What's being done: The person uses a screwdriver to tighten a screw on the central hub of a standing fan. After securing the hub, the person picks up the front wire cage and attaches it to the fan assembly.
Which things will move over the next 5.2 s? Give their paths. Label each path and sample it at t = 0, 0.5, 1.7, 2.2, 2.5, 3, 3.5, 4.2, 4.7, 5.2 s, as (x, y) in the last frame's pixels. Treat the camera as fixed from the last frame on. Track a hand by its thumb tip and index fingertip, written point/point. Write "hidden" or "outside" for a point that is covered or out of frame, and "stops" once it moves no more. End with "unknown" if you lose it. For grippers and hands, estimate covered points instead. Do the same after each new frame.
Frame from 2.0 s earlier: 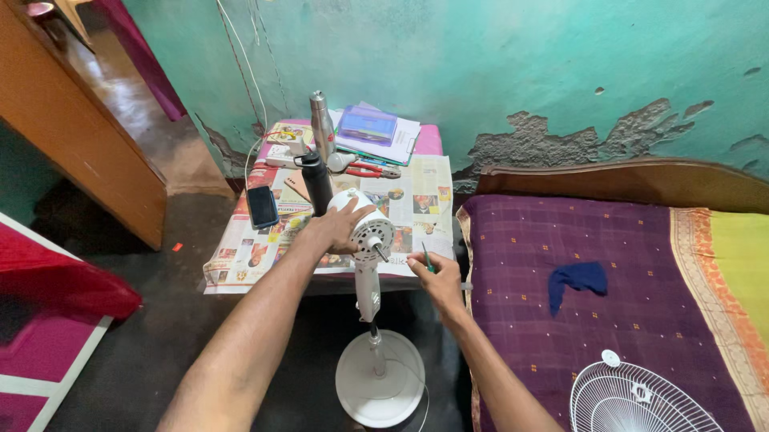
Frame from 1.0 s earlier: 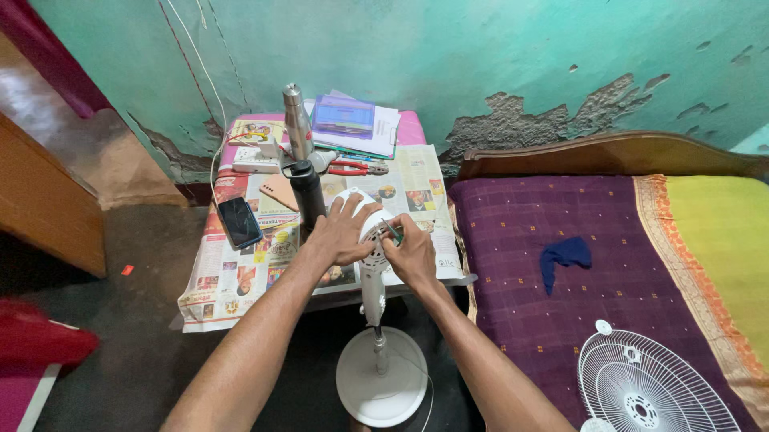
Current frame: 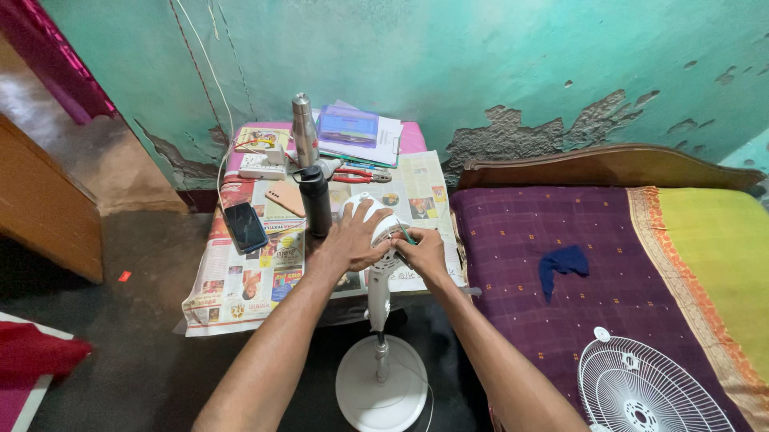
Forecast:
green-handled screwdriver: (407, 238) (419, 257) (415, 256) (417, 258) (415, 256) stops
left hand: (390, 245)/(390, 210) (388, 247)/(391, 211) (388, 245)/(390, 212) (389, 245)/(391, 212) (389, 244)/(390, 211) (388, 244)/(390, 211) (387, 247)/(390, 211) (387, 247)/(390, 212) (387, 247)/(390, 211) (396, 257)/(403, 238)
right hand: (394, 241)/(394, 240) (411, 255)/(410, 245) (406, 253)/(404, 247) (409, 253)/(407, 244) (407, 255)/(406, 245) (407, 261)/(400, 245) (403, 256)/(404, 245) stops

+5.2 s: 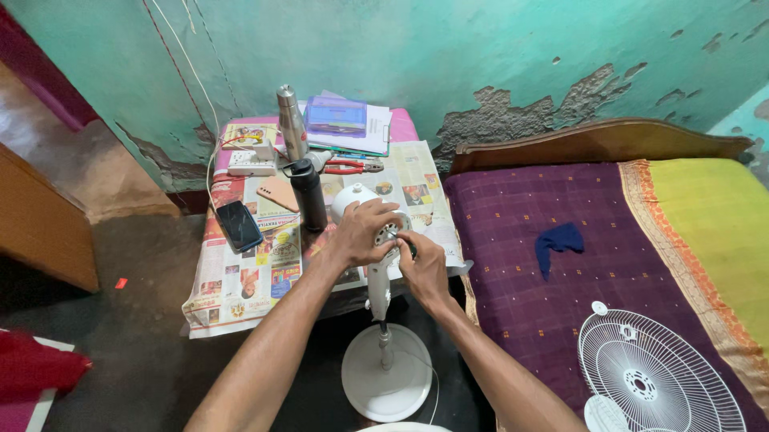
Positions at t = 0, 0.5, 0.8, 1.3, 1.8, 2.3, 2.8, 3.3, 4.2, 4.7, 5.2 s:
right hand: (402, 241)/(399, 232) (400, 243)/(398, 235) (400, 241)/(398, 235) (404, 249)/(406, 227) (405, 231)/(405, 218) (407, 251)/(409, 250) (406, 245)/(418, 237) (408, 240)/(414, 255) (403, 248)/(405, 239) (407, 231)/(407, 247) (406, 248)/(406, 239)

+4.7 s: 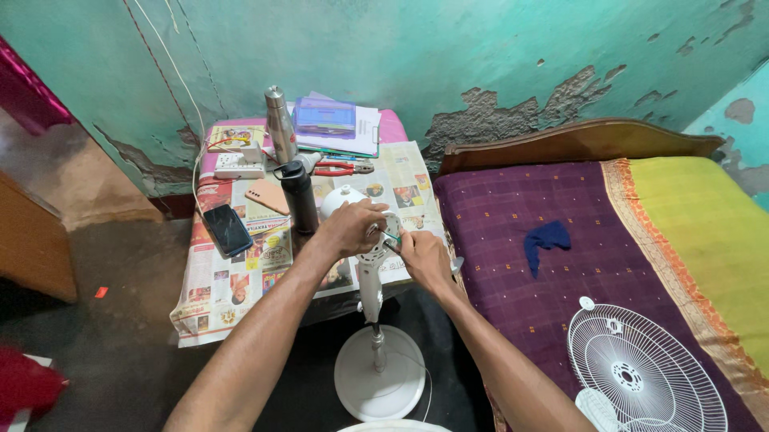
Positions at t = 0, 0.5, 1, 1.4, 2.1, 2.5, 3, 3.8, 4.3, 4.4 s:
left hand: (374, 237)/(378, 231) (375, 237)/(381, 233) (374, 237)/(384, 230) (372, 236)/(380, 231) (375, 241)/(385, 229) (368, 248)/(388, 207) (365, 247)/(392, 218) (376, 242)/(386, 226) stops
right hand: (402, 230)/(402, 246) (401, 247)/(402, 238) (398, 229)/(402, 246) (397, 246)/(402, 238) (397, 239)/(402, 244) (392, 244)/(396, 242) (391, 231)/(396, 242) (392, 241)/(390, 227) (400, 244)/(402, 233) (401, 244)/(408, 236)

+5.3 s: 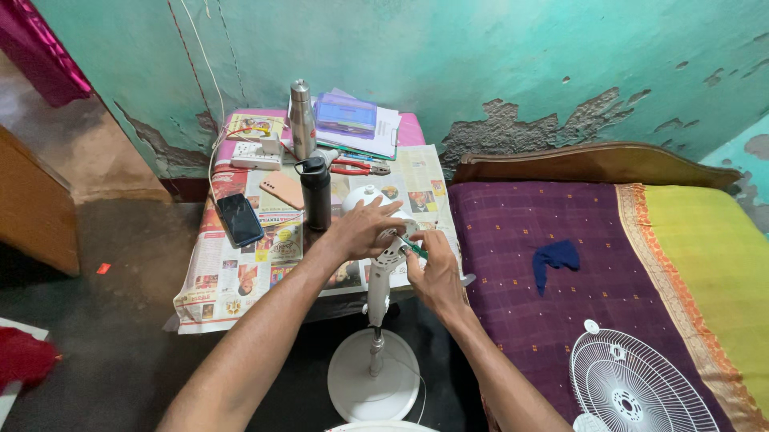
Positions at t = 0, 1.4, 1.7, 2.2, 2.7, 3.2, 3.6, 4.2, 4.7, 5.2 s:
green-handled screwdriver: (415, 248) (421, 251) (418, 256) (438, 252) (429, 264) (419, 252) (419, 253) (418, 255) (417, 251) (426, 260)
right hand: (411, 252)/(413, 239) (412, 243)/(427, 236) (416, 258)/(412, 247) (445, 235)/(449, 230) (436, 272)/(433, 261) (424, 257)/(425, 248) (424, 258)/(425, 250) (421, 262)/(420, 253) (427, 249)/(425, 269) (425, 265)/(429, 255)

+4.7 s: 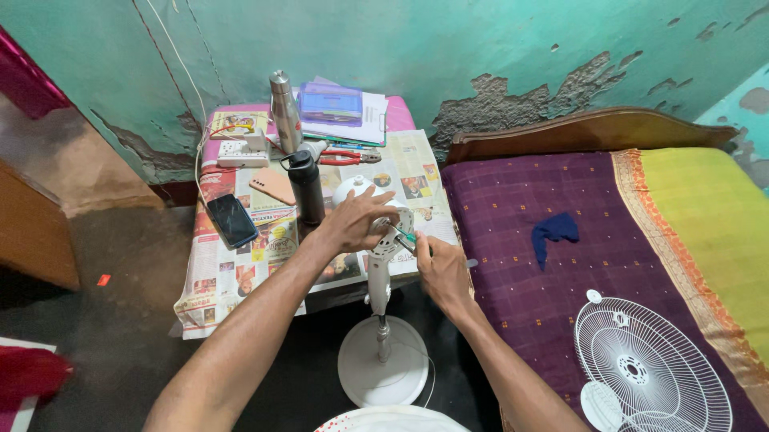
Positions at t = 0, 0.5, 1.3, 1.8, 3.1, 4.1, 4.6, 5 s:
left hand: (384, 234)/(393, 223) (383, 235)/(390, 225) (378, 235)/(385, 227) (380, 234)/(387, 224) (378, 236)/(384, 227) (372, 240)/(385, 228) (373, 247)/(401, 207) (363, 257)/(398, 207)
right hand: (420, 234)/(419, 254) (419, 250)/(422, 239) (408, 248)/(412, 246) (409, 245)/(412, 249) (410, 230)/(409, 257) (397, 242)/(405, 243) (384, 235)/(394, 228) (388, 237)/(396, 231)

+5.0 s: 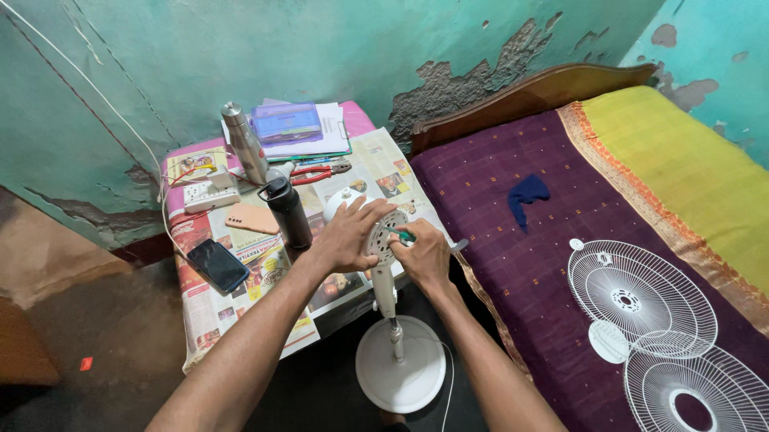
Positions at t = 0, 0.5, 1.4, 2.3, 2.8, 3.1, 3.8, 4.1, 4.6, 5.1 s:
green-handled screwdriver: (404, 235) (383, 265) (381, 261) (397, 259) (397, 251) (398, 253) (399, 254) (399, 253) (415, 273) (409, 271)
left hand: (372, 263)/(393, 206) (371, 270)/(392, 207) (381, 264)/(393, 209) (378, 255)/(393, 208) (375, 253)/(394, 208) (382, 250)/(394, 209) (382, 255)/(394, 209) stops
right hand: (391, 237)/(397, 229) (377, 263)/(383, 251) (375, 260)/(381, 252) (382, 254)/(379, 254) (382, 255)/(384, 250) (383, 257)/(381, 250) (383, 252)/(379, 256) (385, 253)/(382, 253) (410, 272)/(411, 270) (406, 266)/(401, 264)

